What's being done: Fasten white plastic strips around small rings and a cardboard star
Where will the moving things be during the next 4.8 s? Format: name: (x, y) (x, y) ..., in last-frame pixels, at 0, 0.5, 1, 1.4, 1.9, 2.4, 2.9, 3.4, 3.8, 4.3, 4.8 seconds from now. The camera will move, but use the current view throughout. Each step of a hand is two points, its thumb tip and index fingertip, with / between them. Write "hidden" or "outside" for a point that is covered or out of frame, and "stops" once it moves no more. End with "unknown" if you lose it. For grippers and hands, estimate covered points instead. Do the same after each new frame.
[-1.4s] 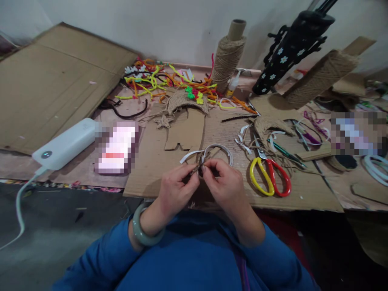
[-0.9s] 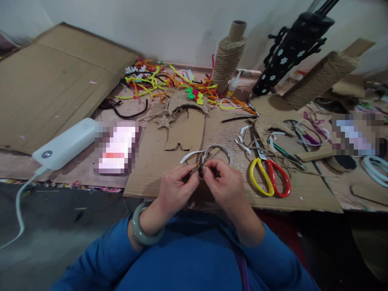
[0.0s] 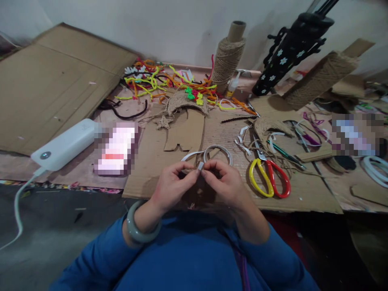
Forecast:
left hand: (198, 172)/(199, 174) (200, 173)/(202, 171) (196, 169)/(198, 174) (196, 169)/(203, 168) (196, 172)/(198, 164) (193, 171)/(195, 166) (195, 174)/(202, 167) (196, 175)/(207, 167) stops
right hand: (202, 171)/(202, 172) (210, 164)/(214, 164) (209, 168)/(214, 159) (210, 167)/(210, 165) (207, 166)/(207, 165) (204, 167)/(202, 166) (202, 171)/(201, 174) stops

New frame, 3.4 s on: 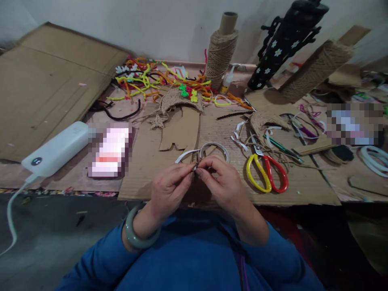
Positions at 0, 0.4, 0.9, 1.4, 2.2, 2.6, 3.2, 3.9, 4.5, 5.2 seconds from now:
left hand: (191, 174)/(201, 166) (191, 174)/(202, 168) (191, 175)/(201, 168) (191, 173)/(201, 167) (190, 172)/(195, 169) (189, 171)/(194, 168) (188, 169)/(191, 167) (187, 170)/(191, 166) (185, 166)/(187, 163) (192, 171)/(193, 164)

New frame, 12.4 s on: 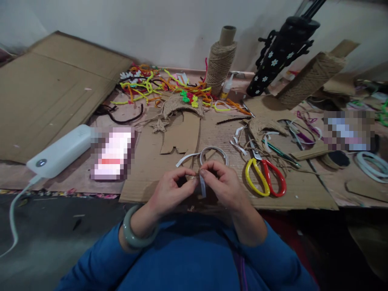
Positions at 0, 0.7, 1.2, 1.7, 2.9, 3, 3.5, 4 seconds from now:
small cardboard star with white strip: (201, 183) (195, 175) (196, 169) (196, 170) (188, 164) stops
left hand: (197, 182)/(198, 180) (192, 170)/(190, 171) (197, 180)/(195, 179) (196, 181)/(194, 184) (190, 176)/(188, 183) (190, 176)/(189, 184) (188, 173)/(190, 180) (188, 173)/(186, 184)
right hand: (200, 172)/(199, 175) (205, 175)/(204, 166) (203, 168)/(205, 165) (205, 170)/(204, 163) (196, 175)/(195, 174) (196, 174)/(195, 174) (195, 172)/(191, 174) (195, 171)/(191, 172)

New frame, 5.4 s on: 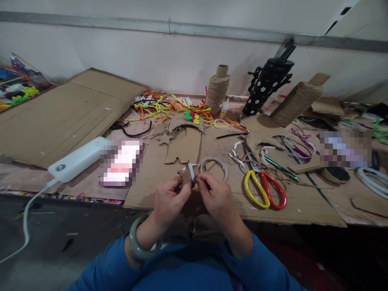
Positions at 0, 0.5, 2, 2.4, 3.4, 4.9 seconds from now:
small cardboard star with white strip: (190, 172) (188, 171) (193, 178) (192, 180) (193, 177) (196, 182)
left hand: (189, 182)/(184, 196) (189, 181)/(189, 190) (186, 181)/(188, 174) (187, 181)/(185, 175) (192, 181)/(194, 176) (191, 181)/(193, 186)
right hand: (198, 179)/(193, 182) (199, 179)/(194, 179) (201, 181)/(209, 177) (200, 186)/(204, 184) (198, 179)/(195, 183) (210, 174)/(203, 171)

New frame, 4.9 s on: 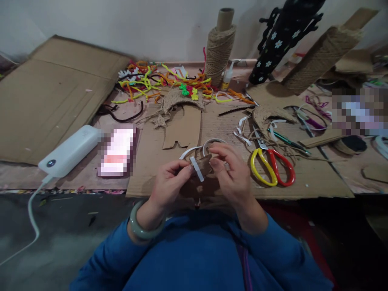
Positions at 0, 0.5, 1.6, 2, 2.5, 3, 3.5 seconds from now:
right hand: (213, 158)/(205, 156) (200, 163)/(193, 162) (201, 163)/(196, 165) (199, 163)/(195, 165) (200, 163)/(195, 166) (201, 163)/(195, 164) (201, 166)/(193, 165)

